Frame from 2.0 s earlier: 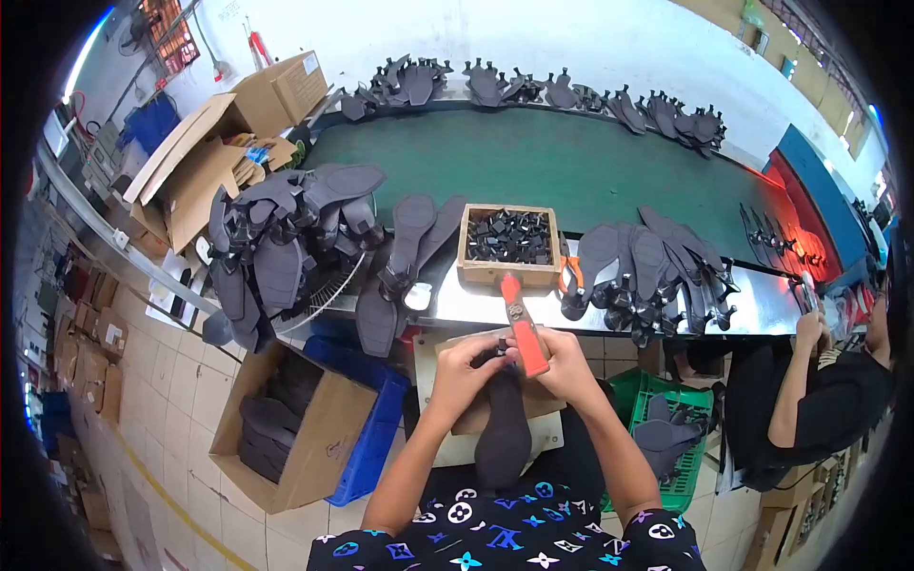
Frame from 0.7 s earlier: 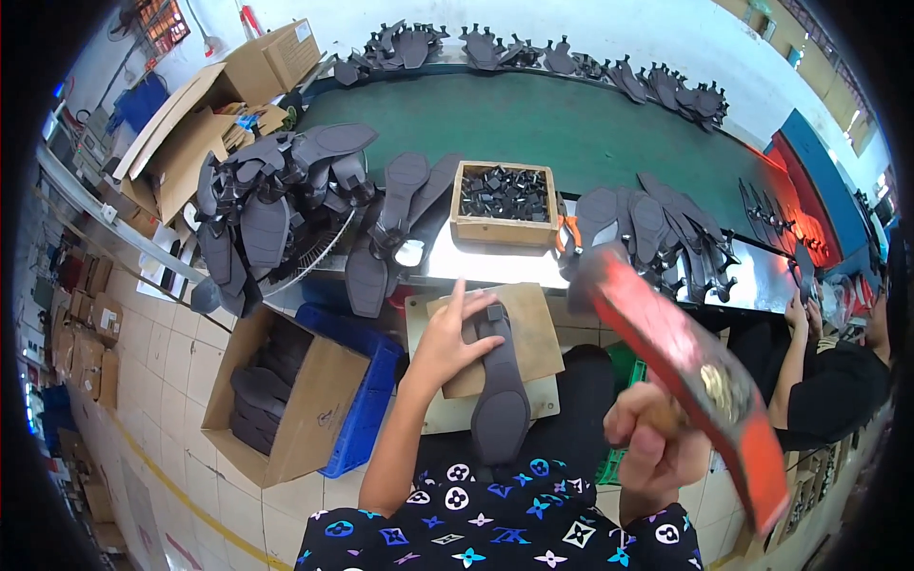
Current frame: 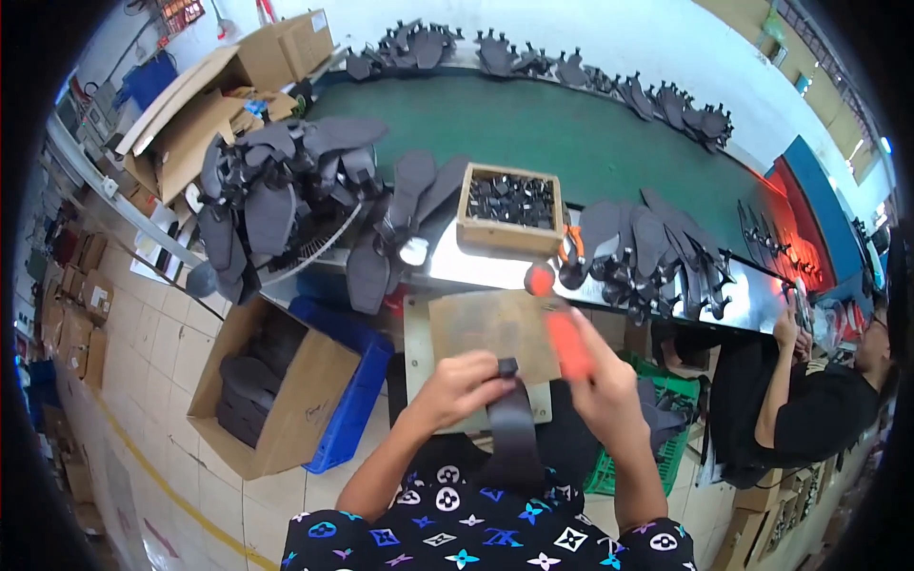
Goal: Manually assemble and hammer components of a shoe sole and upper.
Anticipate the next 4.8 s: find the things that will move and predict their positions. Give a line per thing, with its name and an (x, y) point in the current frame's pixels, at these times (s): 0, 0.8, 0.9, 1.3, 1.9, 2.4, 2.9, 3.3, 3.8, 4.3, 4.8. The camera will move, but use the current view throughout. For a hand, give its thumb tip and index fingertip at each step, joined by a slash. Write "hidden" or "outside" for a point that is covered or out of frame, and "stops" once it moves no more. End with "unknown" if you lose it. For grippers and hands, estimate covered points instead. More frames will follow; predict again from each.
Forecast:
red-headed hammer with wooden handle: (563, 334) (511, 375) (511, 375) (511, 375) (511, 375) (511, 375) (511, 375) (511, 375) (485, 363) (623, 463) (608, 385)
black high-heeled shoe sole: (511, 428) (506, 546) (505, 549) (511, 540) (521, 545) (460, 319) (402, 186) (423, 185) stops
black high-heeled shoe sole: hidden hidden hidden hidden hidden hidden (691, 236) (693, 229) (485, 345) (503, 364) (503, 364)
small black heel tip: (507, 367) (561, 514) (562, 518) (575, 489) (581, 493) (363, 223) hidden hidden hidden hidden hidden
left hand: (507, 384)/(511, 368) (547, 526)/(549, 528) (545, 532)/(546, 531) (558, 508)/(559, 506) (568, 512)/(567, 510) (398, 240)/(396, 239) (379, 209)/(362, 216) (435, 227)/(406, 178) (448, 344)/(444, 326) (470, 279)/(452, 259) (507, 216)/(508, 210)
right hand: (565, 360)/(574, 319) (575, 521)/(561, 496) (575, 524)/(565, 498) (584, 502)/(562, 471) (591, 512)/(570, 481) (646, 359)/(644, 343) (697, 284)/(713, 283) (720, 244)/(720, 253) (531, 380)/(565, 316) (613, 460)/(613, 465) (606, 383)/(596, 391)

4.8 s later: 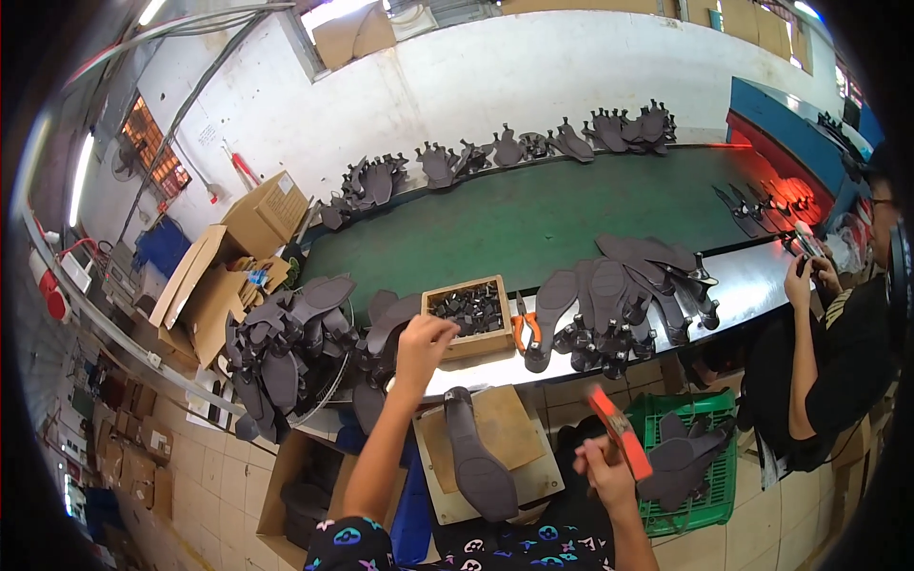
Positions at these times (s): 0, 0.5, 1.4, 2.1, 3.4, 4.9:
red-headed hammer with wooden handle: (618, 435) (544, 383) (500, 401) (498, 425) (495, 444) (495, 444)
black high-heeled shoe sole: (477, 455) (478, 460) (507, 476) (506, 477) (477, 564) (390, 324)
small black heel tip: (457, 330) (481, 410) (474, 418) (474, 423) (494, 513) hidden
left hand: (453, 331)/(451, 327) (464, 406)/(429, 381) (481, 428)/(475, 412) (476, 430)/(477, 413) (492, 532)/(517, 542) (399, 376)/(359, 348)
right hand: (586, 444)/(580, 453) (489, 418)/(489, 409) (483, 427)/(482, 411) (503, 462)/(493, 430) (499, 502)/(477, 512) (590, 274)/(582, 280)

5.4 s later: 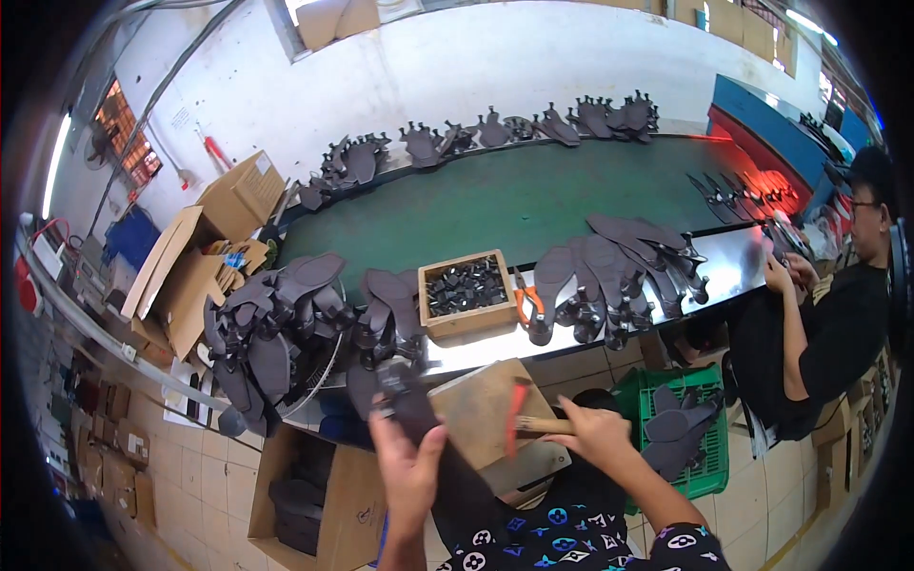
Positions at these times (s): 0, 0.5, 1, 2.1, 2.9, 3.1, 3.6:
red-headed hammer with wooden handle: (530, 423) (657, 450) (646, 369) (491, 383) (559, 388) (498, 389) (520, 396)
black high-heeled shoe sole: (436, 450) (487, 443) (487, 443) (501, 462) (504, 464) (504, 458) (514, 492)
small black heel tip: hidden hidden hidden (482, 396) (488, 395) (486, 393) (500, 443)
left hand: (437, 427)/(399, 389) (442, 309)/(434, 309) (504, 347)/(502, 344) (486, 404)/(477, 388) (490, 412)/(484, 388) (498, 414)/(447, 362) (497, 459)/(505, 442)
right hand: (554, 442)/(569, 397) (630, 467)/(622, 471) (595, 402)/(584, 391) (499, 400)/(493, 385) (558, 443)/(551, 401) (530, 437)/(522, 400) (544, 427)/(530, 397)

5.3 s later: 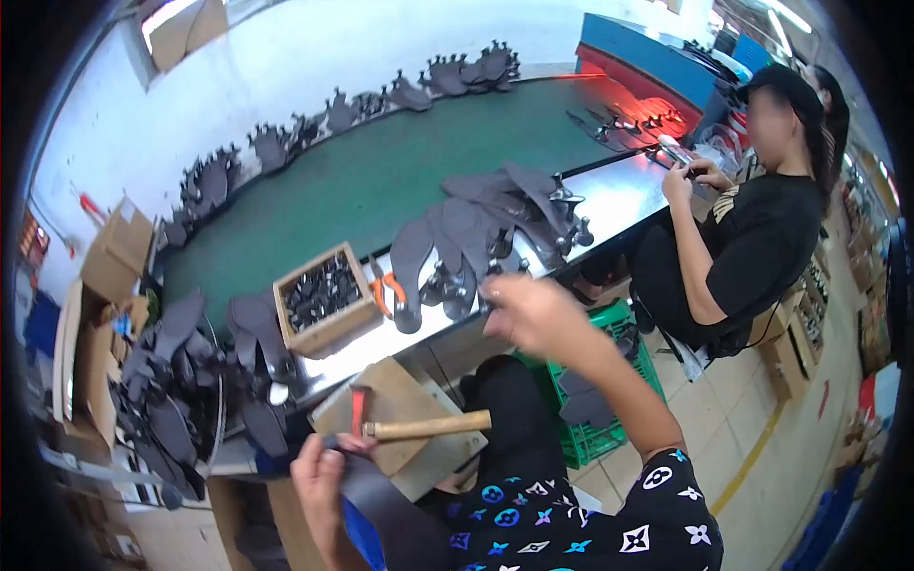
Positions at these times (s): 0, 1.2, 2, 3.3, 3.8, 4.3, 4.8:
red-headed hammer with wooden handle: (391, 430) (391, 430) (391, 430) (601, 378) (515, 362) (512, 358) (428, 387)
black high-heeled shoe sole: (388, 514) (290, 343) (248, 337) (282, 337) stops
black high-heeled shoe sole: hidden (534, 191) (417, 264) (388, 442) stops
left hand: (334, 454)/(357, 455) (273, 361)/(255, 346) (243, 386)/(256, 377) (343, 294)/(337, 292) (355, 314)/(353, 310) (414, 467)/(387, 467) (390, 456)/(383, 446)
right hand: (504, 326)/(506, 300) (569, 209)/(574, 210) (468, 218)/(456, 218) (566, 405)/(561, 411) (484, 390)/(475, 380) (427, 448)/(420, 435) (406, 452)/(402, 437)

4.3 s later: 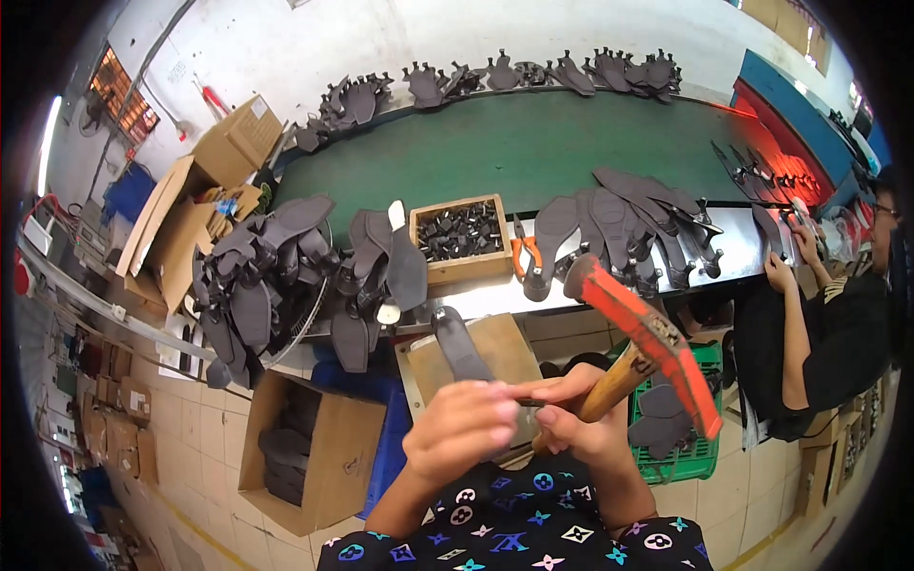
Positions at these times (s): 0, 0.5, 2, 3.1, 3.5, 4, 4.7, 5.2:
red-headed hammer with wooden handle: (640, 350) (539, 355) (476, 316) (512, 347) (485, 386) stops
black high-heeled shoe sole: (461, 353) (461, 353) (483, 421) (484, 433) (471, 532) (472, 552) (499, 458) (364, 265)
small black heel tip: (526, 403) (490, 400) (468, 350) (470, 382) (503, 474) (506, 489) hidden hidden
left hand: (515, 423)/(498, 414) (479, 408)/(481, 395) (471, 361)/(468, 342) (473, 397)/(473, 377) (488, 498)/(510, 490) (494, 515)/(497, 492) (485, 461)/(496, 444) (338, 256)/(328, 244)
right hand: (540, 408)/(538, 393) (498, 409)/(498, 393) (496, 365)/(492, 332) (527, 392)/(515, 348) (509, 477)/(476, 449) (493, 509)/(474, 484) (555, 391)/(551, 372) (698, 235)/(705, 241)

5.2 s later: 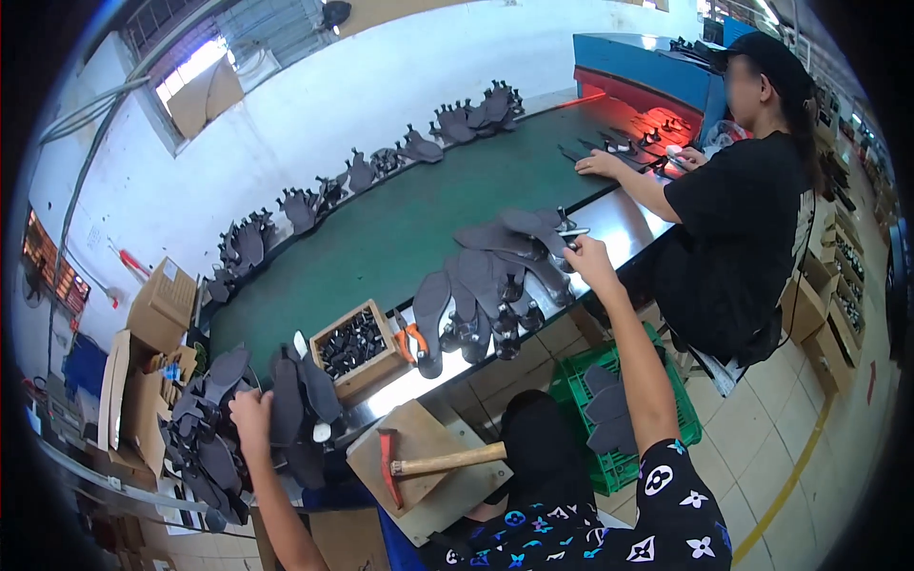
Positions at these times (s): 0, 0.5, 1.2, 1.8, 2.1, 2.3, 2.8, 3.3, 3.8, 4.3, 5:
red-headed hammer with wooden handle: (417, 465) (404, 468) (606, 442) (520, 424) (526, 425) (537, 405) (499, 430) (401, 396) (402, 391) (404, 385) (425, 401)
black high-heeled shoe sole: (540, 228) (255, 505) (406, 478) (406, 478) (406, 478) (406, 478) (406, 478) (421, 484) (443, 486) stops
small black heel tip: hidden hidden hidden hidden hidden (361, 356) (407, 486) (379, 425) (389, 443) stops
left hand: (263, 399)/(252, 392) (288, 500)/(263, 470) (357, 361)/(346, 356) (364, 346)/(353, 346) (342, 349)/(339, 344) (354, 362)/(352, 361) (401, 493)/(394, 480) (385, 425)/(368, 413) (398, 448)/(385, 435) (402, 447)/(388, 438) (402, 450)/(394, 436)
right hand: (559, 246)/(571, 246) (397, 493)/(369, 433) (580, 462)/(588, 472) (504, 445)/(513, 452) (508, 447)/(511, 454) (508, 434)/(503, 432) (411, 499)/(403, 474) (401, 436)/(393, 423) (385, 436)/(387, 433) (389, 430)/(393, 424) (410, 451)/(404, 436)

